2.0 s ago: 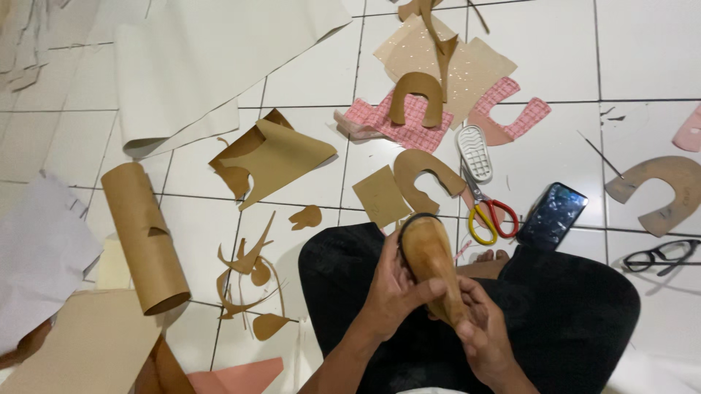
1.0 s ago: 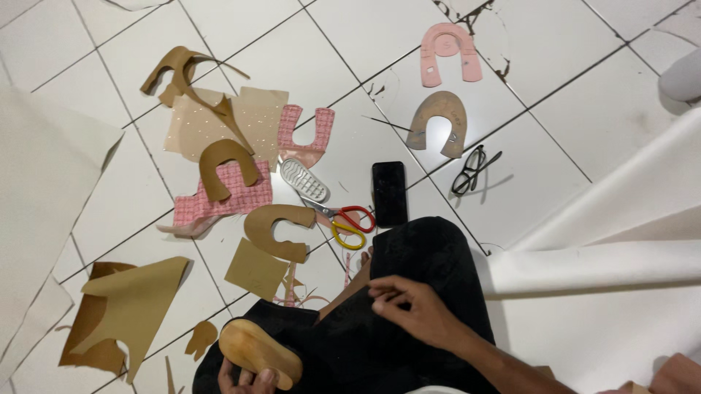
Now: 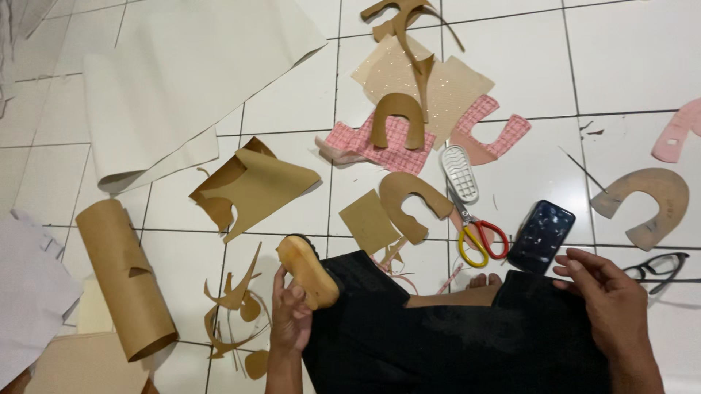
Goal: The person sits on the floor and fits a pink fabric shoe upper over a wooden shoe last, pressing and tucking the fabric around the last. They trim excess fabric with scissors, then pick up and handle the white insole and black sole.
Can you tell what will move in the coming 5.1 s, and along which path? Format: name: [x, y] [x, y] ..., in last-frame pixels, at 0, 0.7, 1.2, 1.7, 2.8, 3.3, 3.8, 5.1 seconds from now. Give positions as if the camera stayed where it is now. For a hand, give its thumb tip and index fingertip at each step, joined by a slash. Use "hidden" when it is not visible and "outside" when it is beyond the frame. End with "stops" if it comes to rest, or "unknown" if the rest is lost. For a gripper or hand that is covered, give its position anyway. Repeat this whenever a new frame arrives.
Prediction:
wooden shoe last: [307, 271] [316, 270] [317, 271] [318, 273] [314, 269] [362, 277] [415, 286] [441, 344]
black sole: [307, 243] [315, 240] [318, 241] [318, 242] [316, 240] hidden hidden [414, 291]
brown U-shaped upper piece: [410, 199] [410, 199] [410, 199] [410, 199] [403, 146] [386, 161] stops
left hand: [303, 283]/[287, 255] [310, 286]/[298, 256] [311, 289]/[302, 257] [310, 293]/[302, 262] [308, 281]/[295, 250] unknown
right hand: [572, 264]/[569, 254] [563, 261]/[565, 252] [430, 247]/[442, 235] [414, 223]/[418, 228] [411, 233]/[416, 214] [414, 245]/[418, 233] [430, 267]/[427, 247] outside/[456, 327]

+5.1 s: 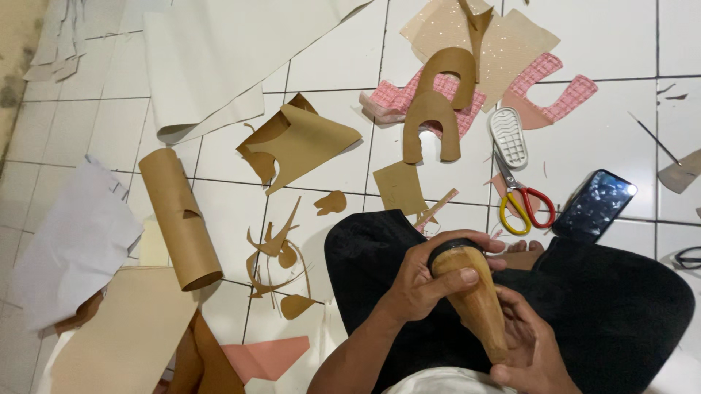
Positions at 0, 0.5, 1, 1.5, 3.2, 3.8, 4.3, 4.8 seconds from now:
wooden shoe last: [473, 295] [456, 284] [451, 273] [451, 270] [604, 124] stops
black sole: [449, 247] [439, 241] [431, 244] [421, 261] [427, 217] [450, 257] [572, 148] [585, 126]
left hand: [473, 272]/[488, 241] [453, 259]/[460, 235] [443, 246]/[442, 228] [409, 245]/[428, 242] [444, 201]/[459, 195] [429, 240]/[435, 239] [363, 220]/[347, 208] [363, 219]/[348, 210]
right hand: [491, 355]/[487, 291] [477, 324]/[470, 278] [455, 297]/[458, 258] [450, 286]/[451, 274] [458, 206]/[464, 190] [451, 267]/[448, 254] [575, 129]/[576, 134] [501, 180]/[516, 178]

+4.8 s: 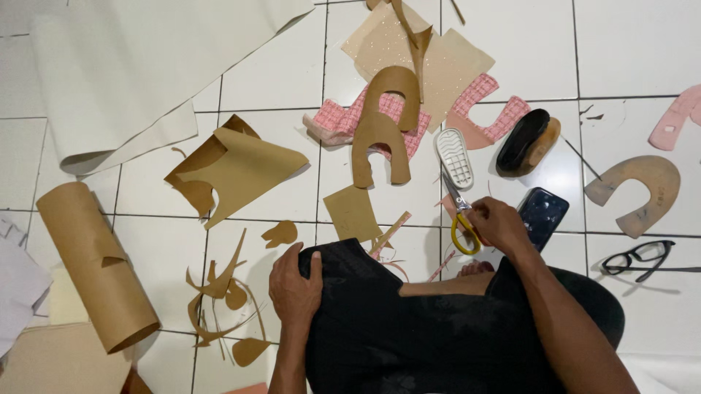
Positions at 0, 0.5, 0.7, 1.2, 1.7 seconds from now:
red and yellow scissors: [462, 217] [464, 216] [463, 211] [507, 220] hidden
left hand: [317, 251]/[300, 242] [309, 255]/[287, 239] [341, 256]/[320, 238] [395, 307]/[379, 285] [481, 318]/[475, 265]
right hand: [452, 202]/[465, 198] [455, 251]/[476, 220] [442, 239]/[468, 235] [460, 237]/[479, 228] [453, 284]/[464, 259]

